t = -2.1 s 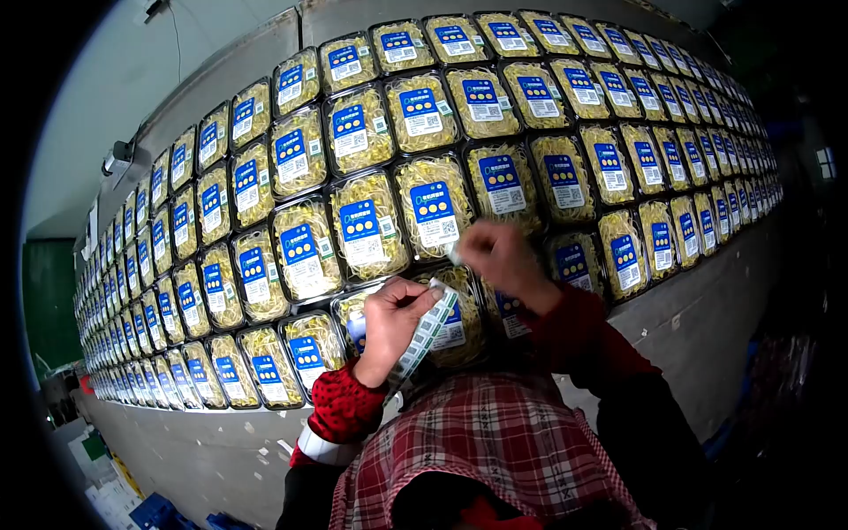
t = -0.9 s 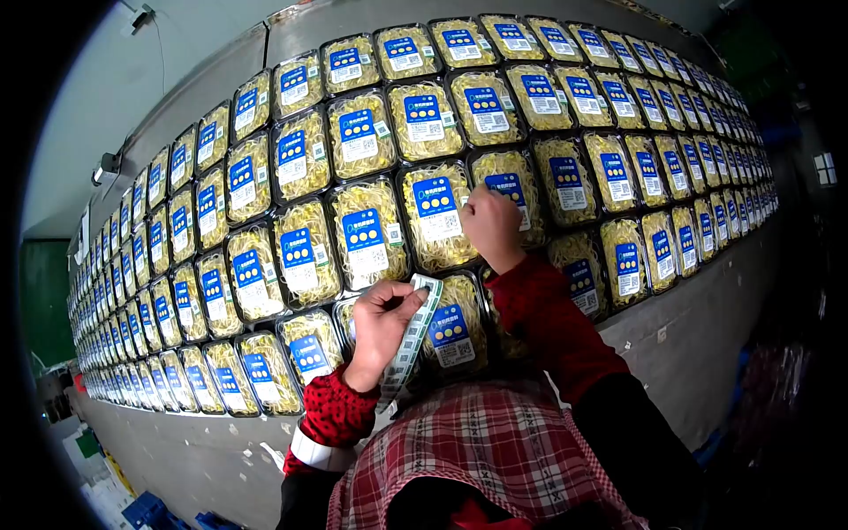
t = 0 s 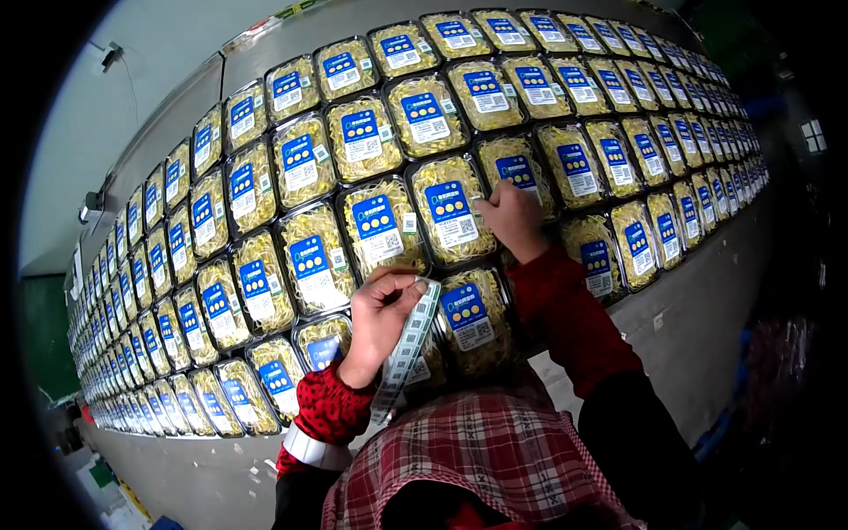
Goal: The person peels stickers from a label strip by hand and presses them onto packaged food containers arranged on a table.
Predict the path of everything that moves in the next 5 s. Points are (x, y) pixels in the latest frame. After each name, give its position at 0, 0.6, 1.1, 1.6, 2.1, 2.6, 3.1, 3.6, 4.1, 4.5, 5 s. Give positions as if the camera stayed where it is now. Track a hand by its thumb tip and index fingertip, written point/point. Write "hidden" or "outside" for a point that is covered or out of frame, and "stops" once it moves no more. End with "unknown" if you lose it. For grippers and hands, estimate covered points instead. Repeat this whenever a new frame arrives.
green and white label strip: (409, 338) (456, 320) (441, 328) (411, 348) (396, 348) (399, 341) (421, 336) (463, 322) (474, 307) (475, 293) (507, 296)
small QR sticker: (477, 207) (408, 223) stops
small QR sticker: hidden (518, 205) (476, 201) (410, 222) (408, 220) (477, 204) stops
small QR sticker: hidden hidden hidden hidden hidden hidden (422, 287) (595, 156) stops
left hand: (422, 286)/(418, 280) (472, 287)/(462, 289) (454, 293)/(447, 296) (415, 314)/(411, 315) (395, 312)/(391, 308) (397, 305)/(396, 300) (426, 298)/(420, 298) (477, 282)/(472, 279) (489, 265)/(485, 261) (487, 248)/(481, 248) (520, 251)/(512, 256)
right hand: (482, 202)/(497, 197) (528, 209)/(525, 208) (473, 198)/(481, 188) (412, 224)/(413, 217) (405, 211)/(402, 210) (406, 215)/(403, 211) (439, 285)/(436, 280) (599, 153)/(603, 155) (595, 159)/(597, 157) (547, 192)/(543, 190) (546, 254)/(549, 249)

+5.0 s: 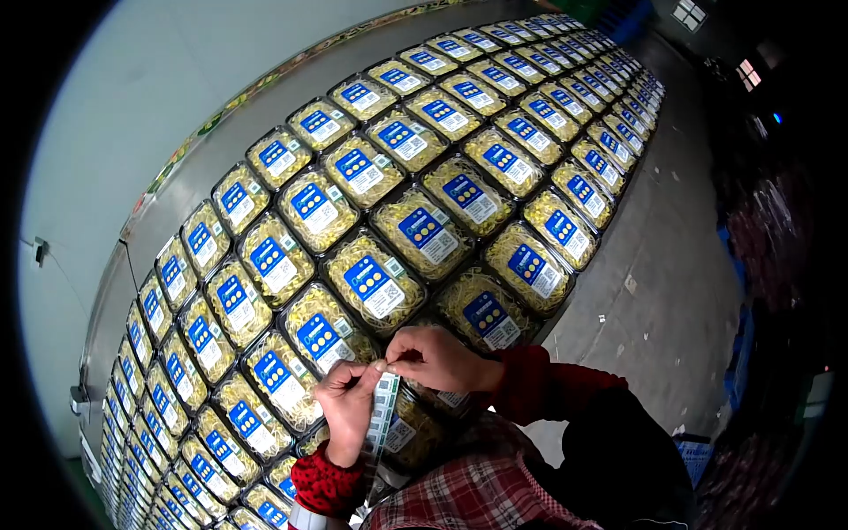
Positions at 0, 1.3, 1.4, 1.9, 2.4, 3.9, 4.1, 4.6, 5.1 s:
green and white label strip: (383, 411) (392, 393) (392, 389) (398, 379) (431, 391) (496, 353) (516, 344) (517, 351) (504, 353)
left hand: (377, 366)/(373, 373) (395, 365)/(389, 365) (393, 363)/(387, 363) (398, 351)/(394, 347) (442, 363)/(434, 361) (489, 328)/(485, 329) (509, 317)/(505, 320) (508, 327)/(504, 334) (495, 333)/(491, 338)
right hand: (393, 365)/(395, 358) (533, 158)/(529, 157) (531, 149)/(533, 150) (458, 228)/(458, 224) (462, 348)/(460, 341) (580, 213)/(583, 214) (573, 216)/(578, 214) (531, 149)/(532, 145) (521, 148)/(525, 151)

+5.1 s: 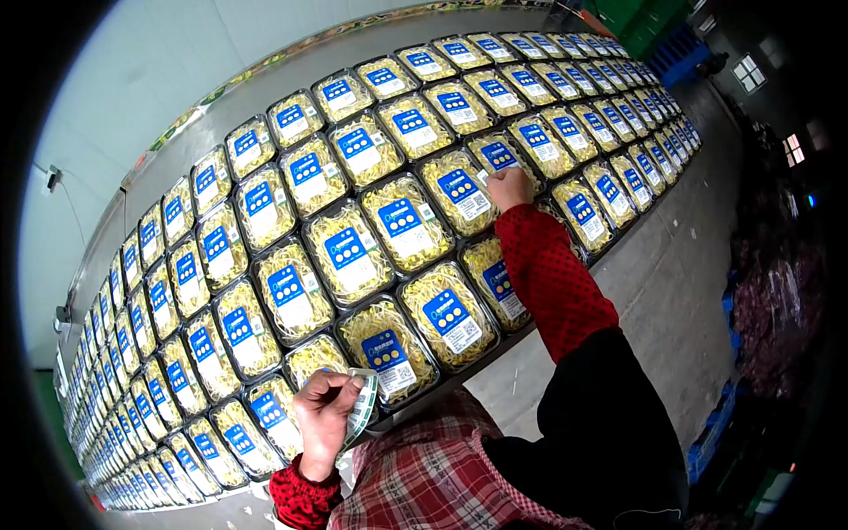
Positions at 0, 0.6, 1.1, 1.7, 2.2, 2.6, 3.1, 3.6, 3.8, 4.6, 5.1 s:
green and white label strip: (360, 404) (352, 406) (360, 419) (346, 450) (351, 443) (340, 446) (341, 464) (339, 471) (335, 466) (311, 475) (309, 472)
small QR sticker: (482, 176) (455, 193) (425, 213) (425, 213) (425, 213) (425, 213) (425, 213) (425, 213) (425, 213) hidden hidden
small QR sticker: hidden hidden (370, 393) (445, 332) (471, 306) stops
small QR sticker: hidden hidden hidden hidden hidden hidden (341, 441) (397, 370) (415, 347) (406, 354) (406, 354)
left hand: (357, 383)/(353, 385) (344, 384)/(339, 387) (361, 391)/(356, 397) (352, 432)/(345, 430) (349, 429)/(347, 426) (338, 434)/(334, 433) (337, 443)/(332, 447) (339, 455)/(335, 455) (334, 452)/(331, 450) (307, 462)/(307, 462) (305, 463)/(306, 460)
right hand: (488, 178)/(495, 182) (489, 187)/(496, 184) (371, 399)/(374, 391) (447, 331)/(451, 331) (471, 300)/(476, 298) (477, 293)/(490, 280) (342, 449)/(338, 430) (397, 378)/(404, 379) (416, 347)/(425, 348) (316, 466)/(312, 456) (317, 449)/(323, 444)

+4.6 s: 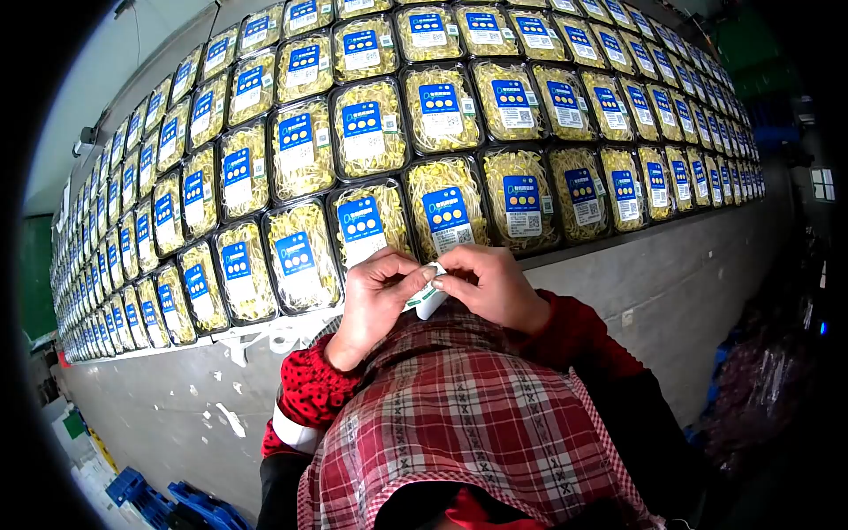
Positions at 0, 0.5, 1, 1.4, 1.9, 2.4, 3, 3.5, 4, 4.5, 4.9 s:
green and white label strip: (424, 294) (413, 295) (401, 300) (384, 311) (343, 342) (292, 323) (281, 347) (261, 351) (251, 372) (232, 365) (228, 382)
small QR sticker: (435, 270) (441, 253) (475, 214) (475, 214) (475, 214) (475, 214) (475, 214) hidden hidden hidden hidden
small QR sticker: hidden hidden hidden (390, 282) (394, 240) hidden hidden hidden hidden hidden hidden
small QR sticker: hidden hidden hidden hidden hidden (275, 307) (301, 261) (267, 282) hidden hidden hidden
small QR sticker: hidden hidden hidden hidden hidden hidden hidden (243, 336) (249, 297) (234, 298) (234, 298)
left hand: (429, 273)/(424, 276) (416, 279)/(415, 278) (409, 281)/(405, 279) (385, 288)/(383, 284) (352, 312)/(348, 313) (286, 286)/(290, 295) (275, 325)/(277, 326) (253, 327)/(255, 336) (244, 354)/(248, 358) (222, 349)/(225, 360) (220, 369)/(221, 367)
right hand: (440, 281)/(439, 267) (450, 258)/(456, 255) (475, 215)/(488, 218) (399, 292)/(394, 280) (399, 237)/(405, 241) (296, 298)/(294, 290) (314, 253)/(326, 249) (254, 337)/(254, 330) (255, 291)/(263, 287) (218, 351)/(217, 344) (217, 360)/(218, 357)

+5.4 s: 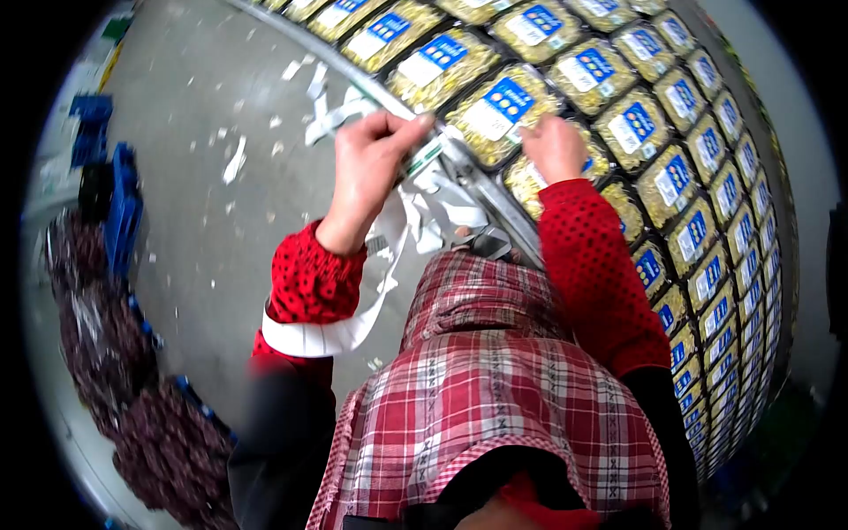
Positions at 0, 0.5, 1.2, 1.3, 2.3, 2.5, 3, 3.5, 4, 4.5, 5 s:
green and white label strip: (423, 158) (391, 165) (368, 107) (359, 103) (330, 117) (324, 101) (313, 101) (295, 97) (276, 86) (283, 90) (275, 121)
small QR sticker: (518, 134) (508, 112) hidden hidden hidden hidden hidden hidden hidden hidden hidden
small QR sticker: hidden hidden (377, 81) (363, 72) (387, 42) (392, 46) (361, 27) hidden hidden hidden hidden
small QR sticker: hidden hidden hidden hidden hidden hidden (291, 50) (321, 5) (318, 1) (318, 1) hidden
small QR sticker: hidden hidden hidden hidden hidden hidden hidden hidden hidden (285, 60) outside
left hand: (424, 121)/(418, 135) (416, 127)/(416, 133) (374, 83)/(369, 93) (366, 80)/(358, 92) (329, 95)/(330, 104) (323, 79)/(324, 91) (315, 68)/(316, 81) (300, 70)/(301, 79) (273, 60)/(278, 69) (286, 67)/(287, 75) (275, 96)/(277, 106)
right hand: (524, 134)/(540, 137) (428, 130)/(424, 120) (392, 82)/(392, 79) (376, 83)/(374, 82) (397, 44)/(399, 53) (396, 50)/(408, 58) (323, 74)/(327, 73) (349, 12)/(353, 15) (282, 70)/(285, 67) (287, 64)/(292, 57) outside

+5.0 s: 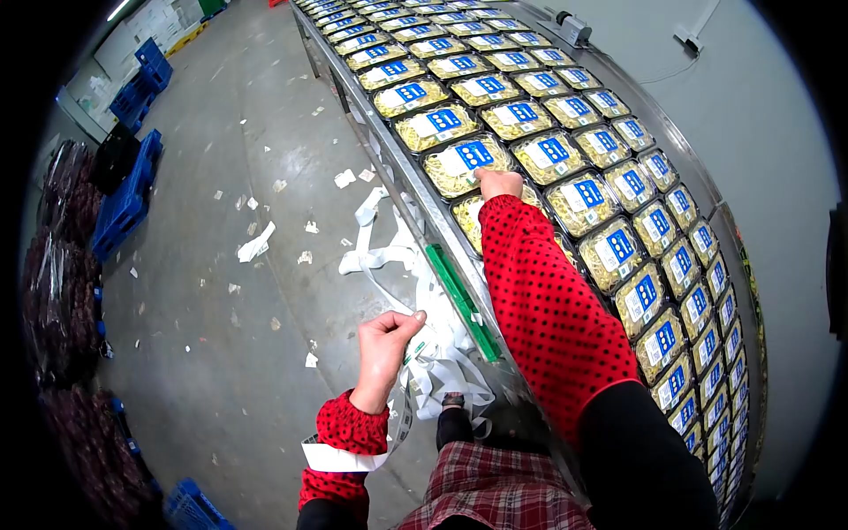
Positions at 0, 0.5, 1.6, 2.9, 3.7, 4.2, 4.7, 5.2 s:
green and white label strip: (415, 347) (396, 363) (457, 520) outside outside outside outside outside
left hand: (422, 316)/(419, 327) (399, 326)/(403, 331) (456, 490)/(454, 472) outside outside outside outside outside
right hand: (477, 173)/(485, 178) (446, 215)/(454, 216) outside outside outside outside outside outside

